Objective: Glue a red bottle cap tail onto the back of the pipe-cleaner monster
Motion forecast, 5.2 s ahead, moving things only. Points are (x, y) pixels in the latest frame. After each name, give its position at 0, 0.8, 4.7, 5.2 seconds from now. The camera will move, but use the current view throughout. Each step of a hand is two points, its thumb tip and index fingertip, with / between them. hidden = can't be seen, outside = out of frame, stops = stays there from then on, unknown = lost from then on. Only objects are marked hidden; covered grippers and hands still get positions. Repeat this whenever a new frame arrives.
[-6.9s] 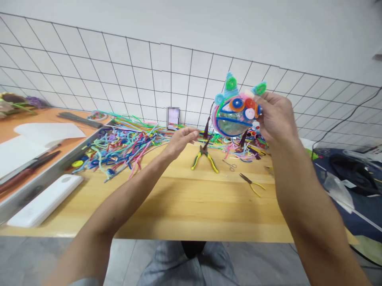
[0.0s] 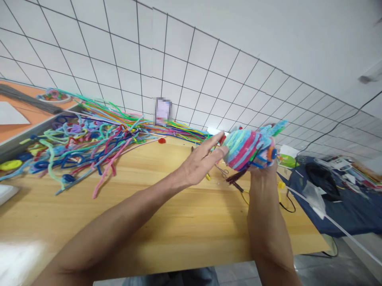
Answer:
colorful pipe-cleaner monster with green horns: hidden (218, 152) hidden (209, 134)
left hand: (226, 146)/(226, 132) (220, 138)/(206, 144) unknown

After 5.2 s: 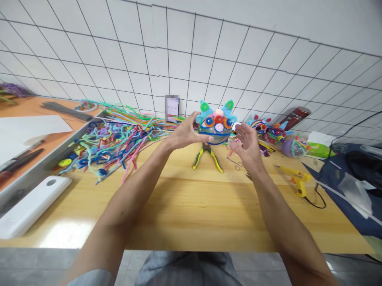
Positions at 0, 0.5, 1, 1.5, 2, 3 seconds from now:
colorful pipe-cleaner monster with green horns: (216, 126) (216, 128) (218, 130) (216, 129) (216, 127) (224, 130)
left hand: (215, 141)/(207, 121) (218, 143)/(212, 125) (219, 143)/(212, 125) (215, 141)/(211, 124) (214, 141)/(209, 123) (223, 148)/(214, 126)
right hand: (229, 143)/(238, 125) (221, 138)/(227, 126) (228, 133)/(229, 125) (225, 140)/(227, 133) (233, 134)/(233, 134) (221, 151)/(225, 124)

